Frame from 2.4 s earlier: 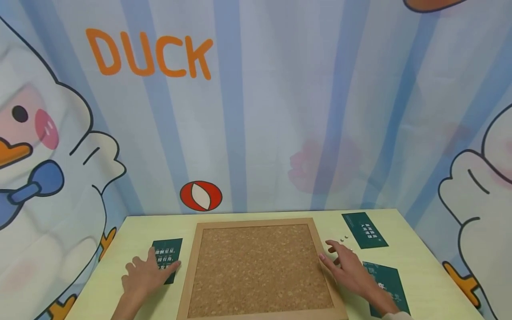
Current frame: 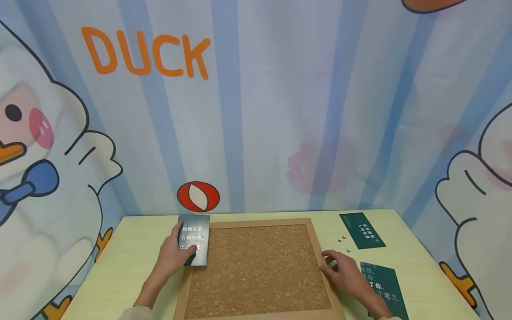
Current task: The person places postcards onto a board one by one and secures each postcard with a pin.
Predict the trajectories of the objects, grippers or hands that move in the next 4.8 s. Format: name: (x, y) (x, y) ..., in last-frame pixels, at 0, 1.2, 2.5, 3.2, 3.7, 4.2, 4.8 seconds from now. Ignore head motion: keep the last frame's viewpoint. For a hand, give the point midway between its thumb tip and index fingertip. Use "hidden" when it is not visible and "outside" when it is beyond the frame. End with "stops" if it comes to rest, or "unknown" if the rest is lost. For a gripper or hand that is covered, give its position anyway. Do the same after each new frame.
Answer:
green postcard with three lines of text: (193, 240) (211, 251) (214, 253) stops
left hand: (193, 229) (211, 241) (215, 246) stops
right hand: (315, 253) (315, 253) (316, 253) (316, 253) (319, 250) (337, 243) (339, 248)

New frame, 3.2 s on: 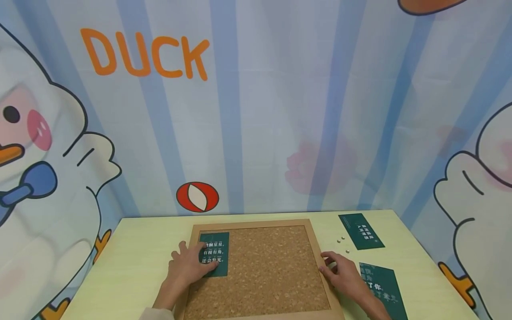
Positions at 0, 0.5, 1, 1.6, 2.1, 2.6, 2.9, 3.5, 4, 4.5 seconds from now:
small metal pin: (347, 252) (347, 252) (347, 252) (347, 253) (337, 244) (302, 228) (282, 221) (250, 222) (234, 231) (228, 234)
right hand: (315, 254) (318, 251) (336, 243) (338, 249) (330, 241) (298, 225) (278, 218) (248, 218) (234, 226) (229, 228)

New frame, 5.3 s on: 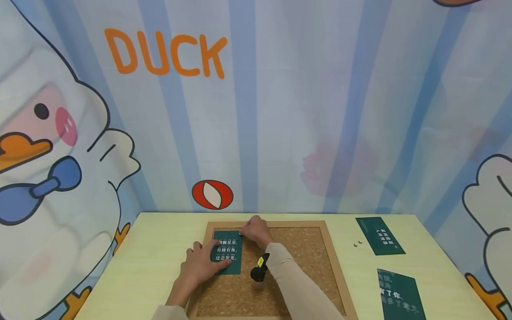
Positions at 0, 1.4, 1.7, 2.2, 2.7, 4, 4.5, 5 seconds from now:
right hand: (243, 228) (245, 227) (243, 226) (245, 222) (260, 211) (359, 225) (376, 240) (381, 243)

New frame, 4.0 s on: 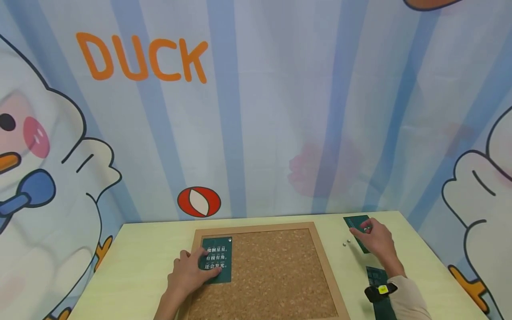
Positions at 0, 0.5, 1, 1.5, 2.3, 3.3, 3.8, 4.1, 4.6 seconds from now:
green postcard with two lines of text: (366, 234) (366, 233) (366, 233) (369, 233) (361, 228) (297, 227) (269, 238) (263, 243) (262, 245)
right hand: (348, 224) (364, 238) (369, 241) (373, 236) (360, 221) (310, 218) (283, 223) (276, 227) (274, 234)

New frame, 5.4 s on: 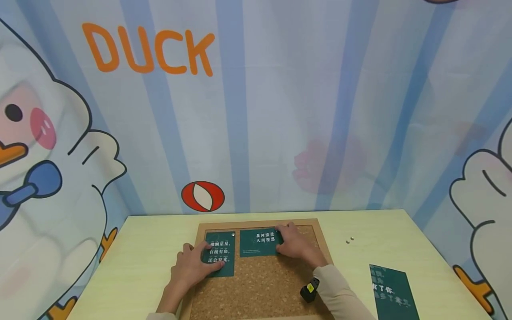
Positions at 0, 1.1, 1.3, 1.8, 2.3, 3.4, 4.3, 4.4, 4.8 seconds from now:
left hand: (219, 247) (227, 241) (243, 247) (269, 271) (271, 275) stops
right hand: (273, 231) (272, 233) (272, 233) (272, 233) (272, 233) (286, 226) (340, 239) stops

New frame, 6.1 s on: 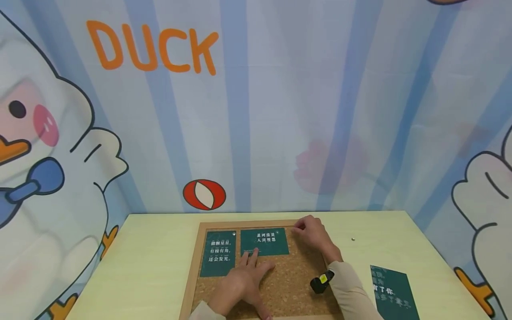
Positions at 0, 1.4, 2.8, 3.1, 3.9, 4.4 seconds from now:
small metal pin: (292, 228) (282, 230) stops

